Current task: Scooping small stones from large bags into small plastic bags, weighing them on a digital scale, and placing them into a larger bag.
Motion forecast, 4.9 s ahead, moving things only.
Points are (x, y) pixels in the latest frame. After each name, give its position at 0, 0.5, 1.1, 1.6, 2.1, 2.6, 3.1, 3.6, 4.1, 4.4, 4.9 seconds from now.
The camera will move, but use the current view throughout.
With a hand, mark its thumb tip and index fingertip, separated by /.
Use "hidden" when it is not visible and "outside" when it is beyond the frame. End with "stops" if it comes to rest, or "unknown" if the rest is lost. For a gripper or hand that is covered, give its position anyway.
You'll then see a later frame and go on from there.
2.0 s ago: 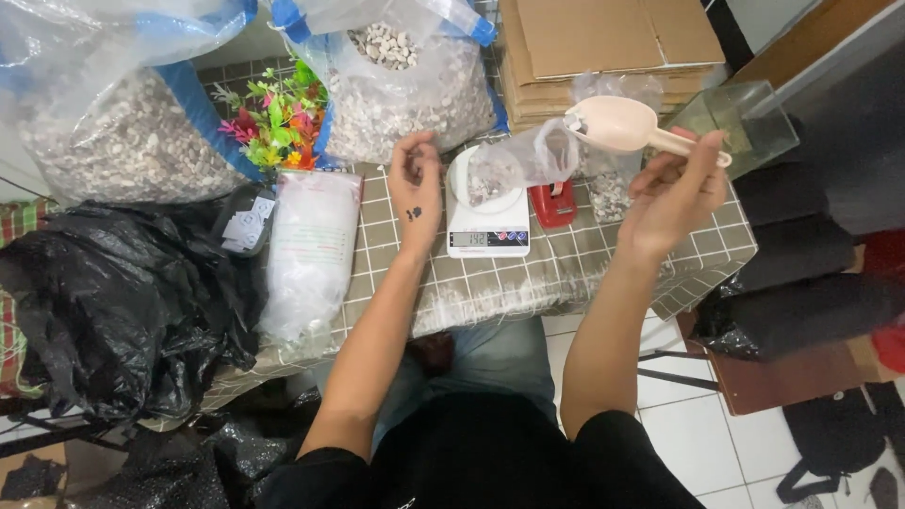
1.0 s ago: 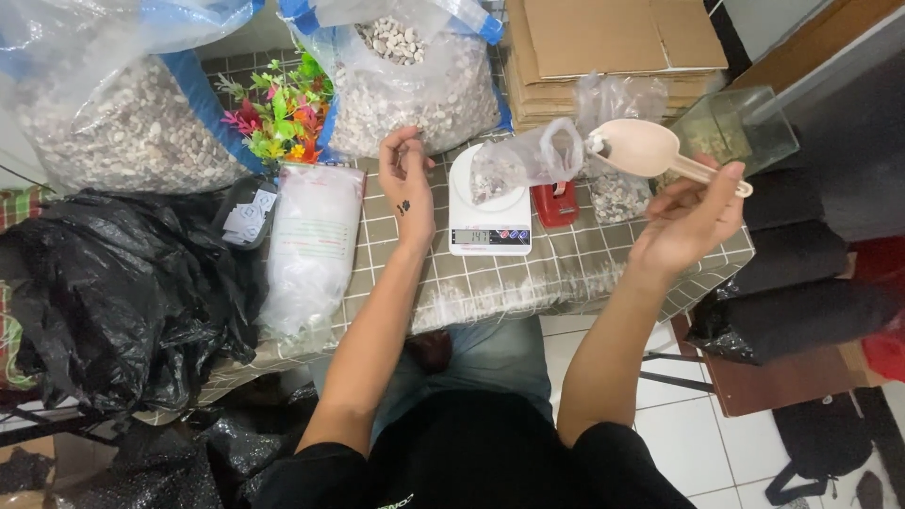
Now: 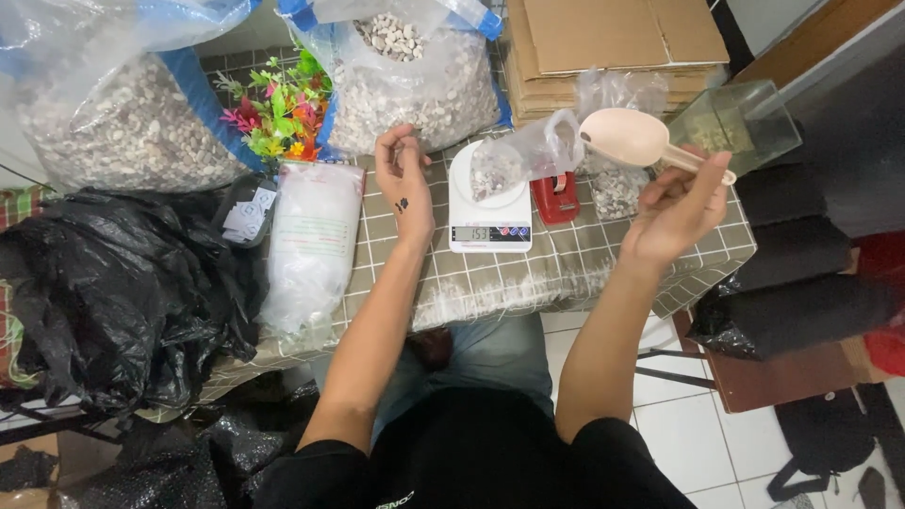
cream plastic scoop: (641, 141) (479, 30) (664, 128) (560, 159) (539, 156) (537, 154) (637, 130) (612, 114) (559, 52) (456, 37) (631, 146)
small clear plastic bag of stones: (520, 157) (520, 157) (520, 157) (515, 164) (524, 162) (526, 164) (496, 166) stops
left hand: (409, 142)/(411, 128) (400, 138)/(403, 130) (407, 140)/(410, 132) (463, 159)/(466, 138) (482, 175)/(482, 149) (478, 170)/(484, 153) (464, 159)/(466, 134) (402, 138)/(409, 127) (397, 138)/(404, 127) (396, 137)/(400, 126) (430, 139)/(438, 129)
right hand: (727, 159)/(687, 150) (500, 51)/(494, 25) (744, 148)/(712, 136) (612, 134)/(588, 144) (583, 134)/(558, 146) (605, 137)/(572, 146) (726, 139)/(685, 134) (693, 130)/(655, 123) (611, 63)/(599, 57) (474, 78)/(473, 41) (713, 144)/(674, 141)

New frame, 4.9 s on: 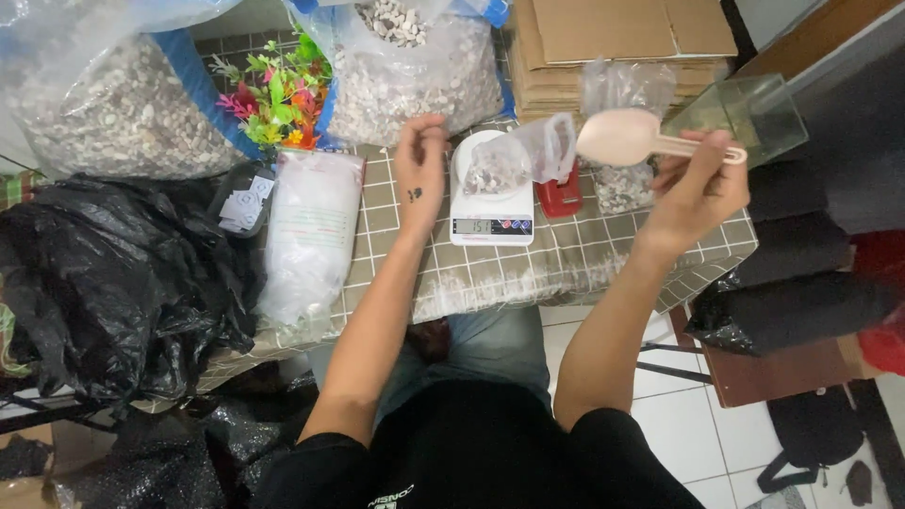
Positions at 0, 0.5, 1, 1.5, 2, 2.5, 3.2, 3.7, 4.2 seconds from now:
cream plastic scoop: (639, 139) (591, 150) (544, 158) (543, 160) (544, 159) (555, 155) (551, 162) (544, 165) (608, 154)
left hand: (433, 128)/(441, 118) (455, 150)/(468, 132) (485, 182)/(484, 144) (491, 190)/(491, 140) (491, 184)/(490, 139) (491, 179)/(490, 141) (507, 196)/(503, 136) (500, 189)/(500, 140) (495, 152)/(490, 128)
right hand: (725, 138)/(684, 134) (658, 130)/(621, 140) (595, 132)/(568, 142) (605, 131)/(573, 143) (610, 135)/(576, 146) (622, 139)/(588, 149) (616, 137)/(581, 147) (608, 140)/(576, 148) (684, 152)/(646, 149)

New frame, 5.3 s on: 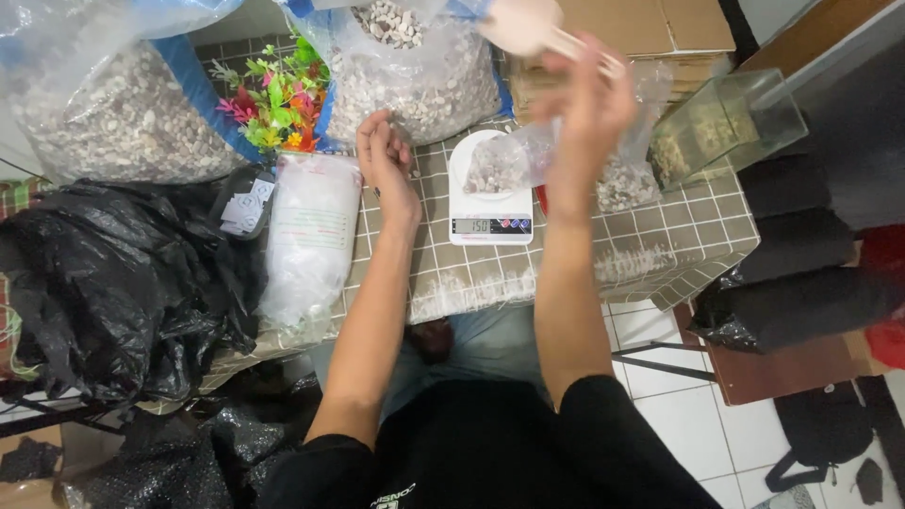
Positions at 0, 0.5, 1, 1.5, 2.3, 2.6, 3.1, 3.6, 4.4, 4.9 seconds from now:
cream plastic scoop: (539, 31) (509, 90) (488, 172) (416, 98) outside outside outside stops
small clear plastic bag of stones: (509, 161) (509, 161) (509, 161) (509, 161) (509, 161) (509, 161) (509, 161) (495, 158) (390, 103) (390, 167)
left hand: (384, 124)/(385, 117) (384, 126)/(386, 115) (498, 169)/(513, 166) (420, 82)/(430, 54) (424, 121)/(437, 112) (418, 119)/(431, 109) (389, 105)/(405, 96) (514, 192)/(488, 101) (385, 115)/(389, 110) (383, 136)/(375, 152)
right hand: (588, 51)/(574, 35) (566, 93)/(545, 83) (511, 148)/(498, 140) (409, 147)/(437, 83) outside outside (488, 69)/(507, 32) (501, 129)/(503, 104) (408, 130)/(407, 133) (398, 146)/(402, 135)

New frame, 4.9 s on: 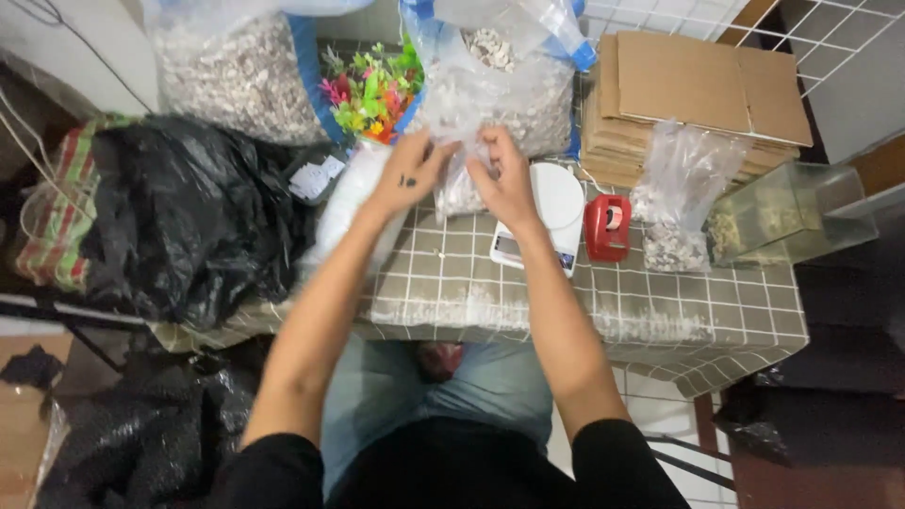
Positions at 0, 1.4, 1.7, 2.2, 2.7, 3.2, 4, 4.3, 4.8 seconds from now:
small clear plastic bag of stones: (458, 170) (447, 181) (459, 177) (454, 193) (462, 200) (464, 196) (458, 193) (460, 190) (457, 178)
left hand: (458, 143)/(447, 156) (431, 144)/(445, 145) (443, 149)/(450, 153) (447, 149)/(444, 128) (453, 164)/(455, 150) (453, 158)/(448, 154) (449, 148)/(457, 139) (445, 149)/(452, 143) (410, 124)/(423, 121)
right hand: (470, 154)/(477, 145) (476, 147)/(479, 120) (499, 145)/(506, 98) (448, 165)/(448, 166) (454, 157)/(452, 149) (453, 152)/(450, 147) (461, 154)/(464, 125) (467, 138)/(469, 119) (482, 136)/(478, 145)

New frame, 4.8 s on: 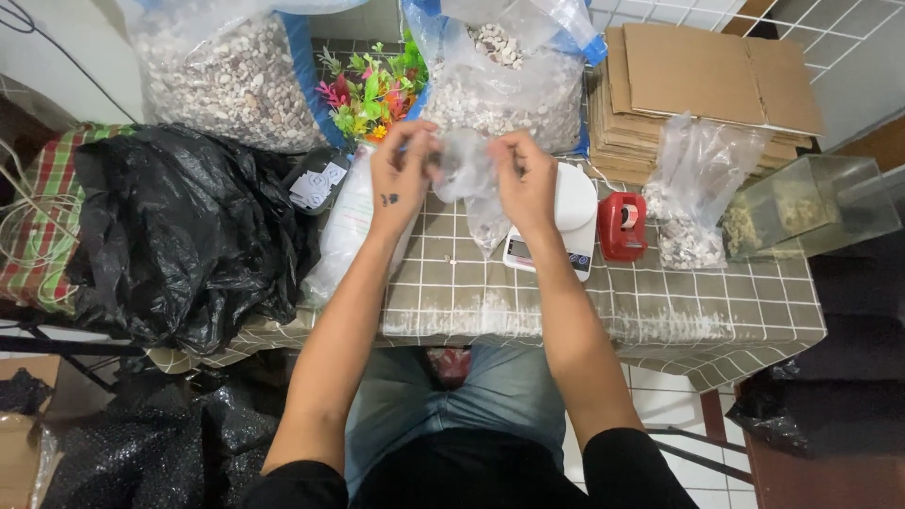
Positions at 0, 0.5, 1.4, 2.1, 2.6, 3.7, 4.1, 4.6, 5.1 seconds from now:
small clear plastic bag of stones: (474, 187) (478, 187) (478, 177) (472, 178) (475, 184) (468, 166) (479, 167) (478, 155) (488, 174)
left hand: (421, 130)/(435, 126) (479, 175)/(442, 137) (458, 157)/(443, 147) (443, 145)/(433, 141) (457, 164)/(456, 142) (441, 142)/(453, 144) (467, 164)/(463, 161) (458, 152)/(464, 153) (452, 164)/(455, 179)
right hand: (496, 140)/(491, 150) (509, 137)/(511, 140) (504, 141)/(498, 153) (487, 161)/(496, 162) (497, 150)/(501, 121) (508, 155)/(505, 128) (530, 156)/(527, 136) (516, 151)/(522, 114) (547, 147)/(570, 167)

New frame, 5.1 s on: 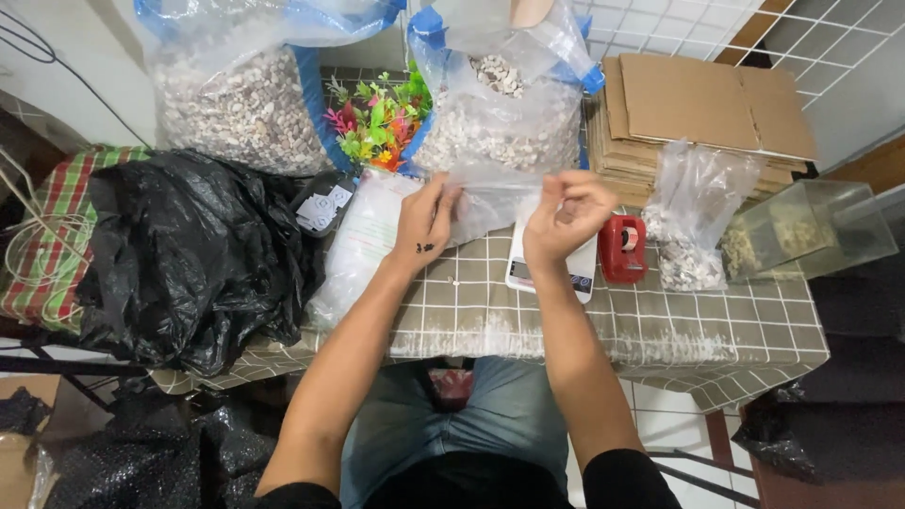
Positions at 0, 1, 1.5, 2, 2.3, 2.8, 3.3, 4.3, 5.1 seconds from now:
small clear plastic bag of stones: (489, 198) (472, 152) (465, 159) (462, 194) (490, 191) (487, 178) (456, 158) (456, 162) (465, 178)
left hand: (454, 188)/(457, 202) (457, 177)/(452, 179) (437, 171)/(441, 174) (432, 171)/(442, 171) (434, 185)/(442, 157) (467, 222)/(485, 196) (452, 175)/(449, 176) (437, 169)/(438, 169) (455, 179)/(454, 157)
right hand: (547, 173)/(570, 192) (485, 174)/(495, 183) (505, 170)/(497, 169) (482, 197)/(477, 166) (512, 168)/(509, 154) (494, 176)/(490, 177) (491, 172)/(481, 162) (481, 177)/(501, 131) (483, 171)/(485, 158)

